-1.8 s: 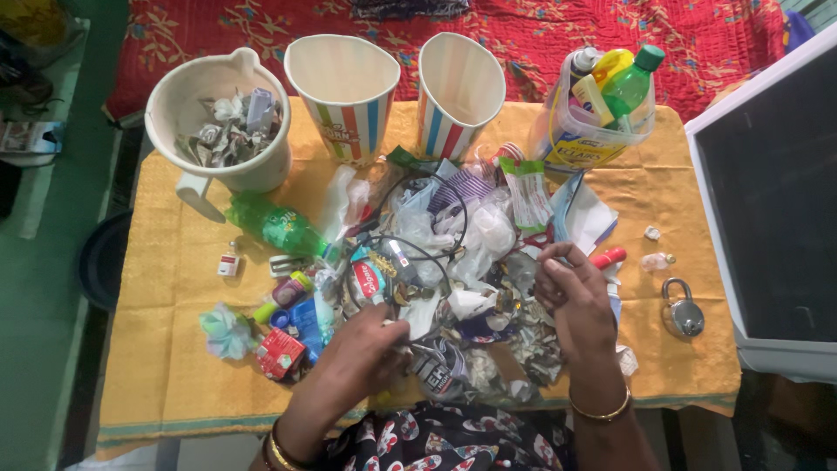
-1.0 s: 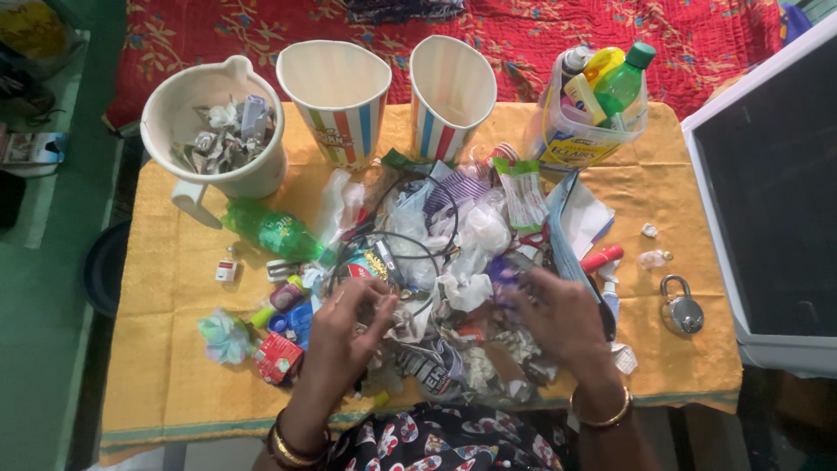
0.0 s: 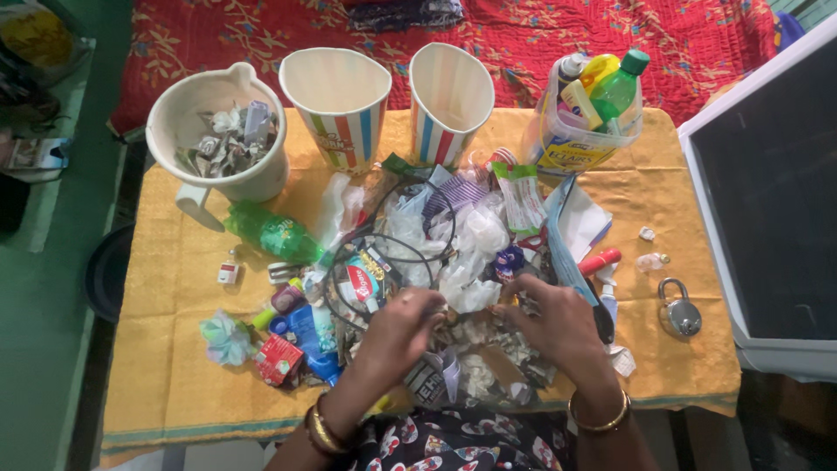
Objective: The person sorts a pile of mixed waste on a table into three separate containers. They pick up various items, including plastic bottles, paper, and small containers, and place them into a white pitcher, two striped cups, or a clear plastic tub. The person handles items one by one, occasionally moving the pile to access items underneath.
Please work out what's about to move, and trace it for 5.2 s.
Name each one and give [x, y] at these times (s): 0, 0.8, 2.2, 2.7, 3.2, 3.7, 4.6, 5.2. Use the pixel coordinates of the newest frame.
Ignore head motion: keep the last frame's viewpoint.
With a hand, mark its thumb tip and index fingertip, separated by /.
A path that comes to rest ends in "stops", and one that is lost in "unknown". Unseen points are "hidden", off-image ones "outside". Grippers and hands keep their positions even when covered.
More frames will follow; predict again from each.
bunch of crumpled paper scraps: [438, 311] [389, 311] [186, 133] [286, 129] hidden hidden [249, 120] [261, 142]
left hand: [433, 320]/[436, 310] [387, 287]/[388, 270] [91, 83]/[155, 127] [246, 63]/[281, 115] outside/[165, 69] outside/[160, 23] [277, 143]/[267, 115] [281, 152]/[279, 126]
right hand: [496, 309]/[512, 296] [450, 328]/[457, 325] [474, 285]/[468, 276] [408, 284]/[399, 224] [491, 214]/[489, 238] [567, 231]/[553, 250] [558, 257]/[549, 277] [533, 249]/[522, 263]

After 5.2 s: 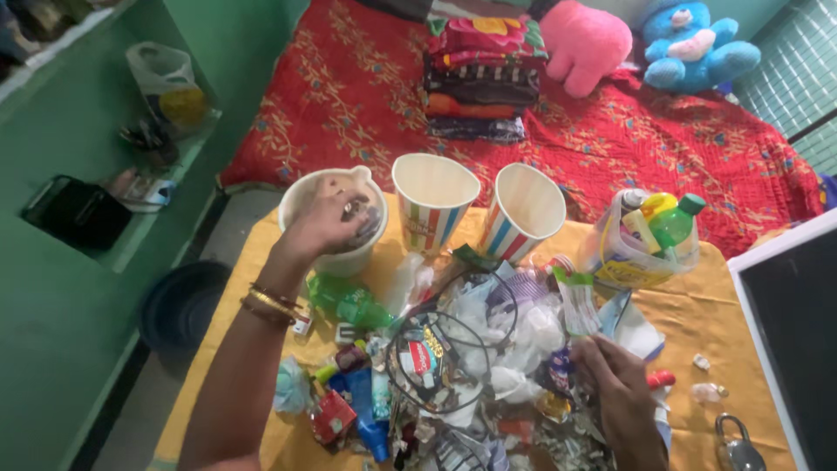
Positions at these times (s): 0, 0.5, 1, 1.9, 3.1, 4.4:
looped black cable: [454, 327] [454, 327] [454, 327] [476, 326] [473, 317] [471, 311]
black, teal and red snack wrapper: [422, 356] [425, 329] [432, 341] [428, 338] [433, 327] hidden
left hand: [364, 220]/[367, 199] [422, 338]/[420, 314] [434, 377]/[426, 320] [419, 356]/[409, 318] [423, 364]/[428, 341] [460, 340]/[462, 318]
right hand: [583, 346]/[571, 358] [442, 379]/[438, 356] [489, 390]/[488, 371] [521, 335]/[507, 324] [502, 412]/[490, 367] [511, 363]/[494, 351]

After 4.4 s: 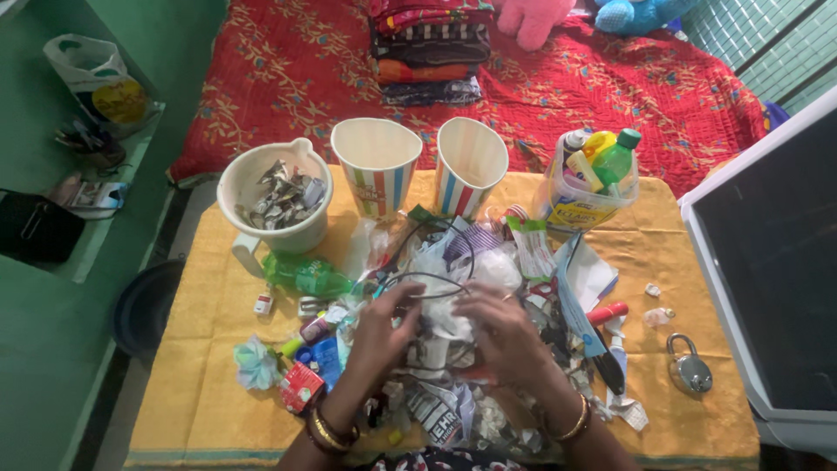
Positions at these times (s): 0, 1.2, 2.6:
crumpled white tissue: hidden [512, 318] [454, 313]
left hand: [422, 307]/[422, 286] [416, 338]/[425, 325] [435, 304]/[445, 322]
right hand: [471, 322]/[454, 313] [538, 309]/[549, 301] [448, 354]/[438, 345]

